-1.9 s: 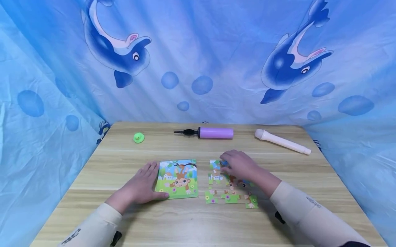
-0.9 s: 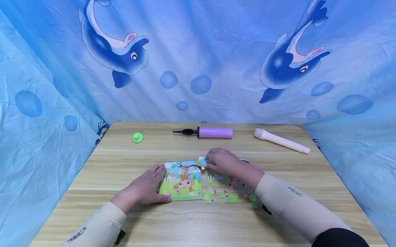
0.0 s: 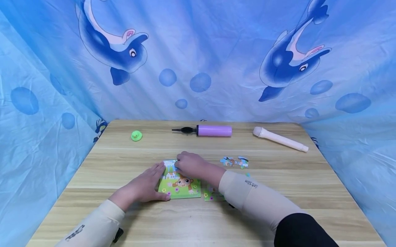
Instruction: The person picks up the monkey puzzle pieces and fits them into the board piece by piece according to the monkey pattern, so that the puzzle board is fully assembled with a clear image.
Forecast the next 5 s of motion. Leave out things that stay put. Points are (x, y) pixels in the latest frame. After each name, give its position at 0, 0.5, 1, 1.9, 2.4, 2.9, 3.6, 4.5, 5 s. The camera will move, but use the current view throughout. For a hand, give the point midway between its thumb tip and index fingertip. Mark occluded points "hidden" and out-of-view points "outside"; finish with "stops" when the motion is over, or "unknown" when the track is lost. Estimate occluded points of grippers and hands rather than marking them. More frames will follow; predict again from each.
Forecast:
branch and monkey tail puzzle piece: (227, 161) (227, 161) (227, 161) (227, 161) (219, 160) (198, 161) (180, 166) stops
right hand: (172, 171) (168, 171) (178, 165) (223, 163) (215, 163) (193, 162) (175, 169) (175, 169) (200, 157)

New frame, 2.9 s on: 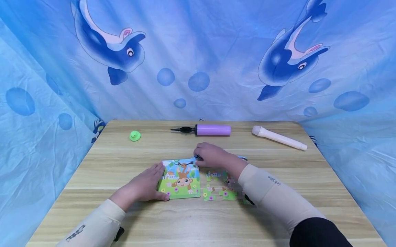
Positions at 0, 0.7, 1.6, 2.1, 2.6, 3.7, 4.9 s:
branch and monkey tail puzzle piece: (197, 161) (179, 166) stops
tree branch corner puzzle piece: (243, 158) (243, 158) (243, 158) (242, 160) (242, 162) (230, 157) (190, 164)
right hand: (192, 162) (174, 169) (174, 169) (199, 157) (229, 157) (224, 161) (184, 167)

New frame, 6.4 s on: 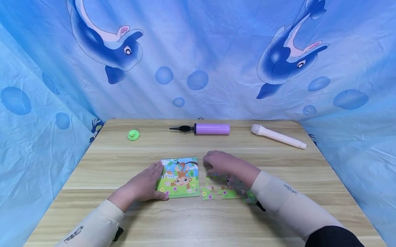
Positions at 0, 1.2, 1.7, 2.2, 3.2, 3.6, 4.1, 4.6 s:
little house puzzle piece: (212, 175) (186, 173) (170, 175) stops
right hand: (202, 172) (181, 177) (168, 179) (166, 180) (169, 177) (196, 167) (223, 176) (223, 177)

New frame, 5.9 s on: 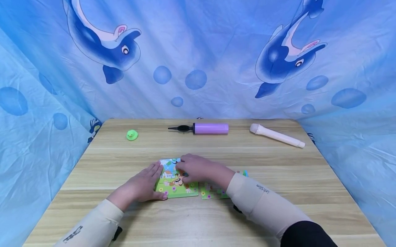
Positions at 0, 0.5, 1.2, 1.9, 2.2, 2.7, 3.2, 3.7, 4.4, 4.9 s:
monkey eye and ear puzzle piece: (243, 173) (243, 173) (243, 173) (243, 173) (243, 173) (240, 175) (226, 172) (204, 168) (186, 174) (186, 177)
right hand: (178, 178) (175, 180) (174, 181) (201, 166) (220, 166) (237, 178) (222, 174) (200, 172) (180, 177) (180, 178)

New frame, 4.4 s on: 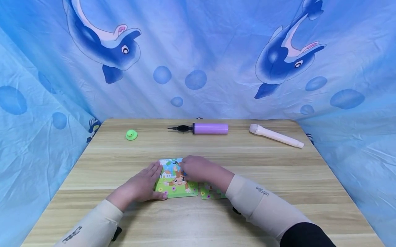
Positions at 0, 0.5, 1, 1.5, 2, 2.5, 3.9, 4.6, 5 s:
flowery grass corner puzzle piece: (207, 193) (207, 193) (207, 193) (207, 193) (207, 193) (208, 192) (167, 188) (165, 189) (165, 190)
right hand: (180, 177) (179, 178) (180, 180) (181, 179) (183, 180) (205, 186) (179, 189) (167, 192) (166, 195)

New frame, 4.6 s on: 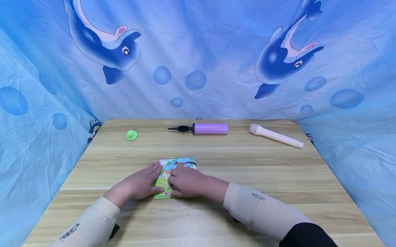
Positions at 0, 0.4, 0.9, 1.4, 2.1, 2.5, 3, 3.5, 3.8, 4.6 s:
grass puzzle piece with pink flower: (226, 194) (226, 194) (226, 194) (226, 194) (223, 189) (209, 183) (185, 186) (178, 190) stops
right hand: (167, 192) (167, 195) (174, 193) (211, 187) (220, 190) (207, 184) (183, 188) (173, 190) (171, 192) (179, 191)

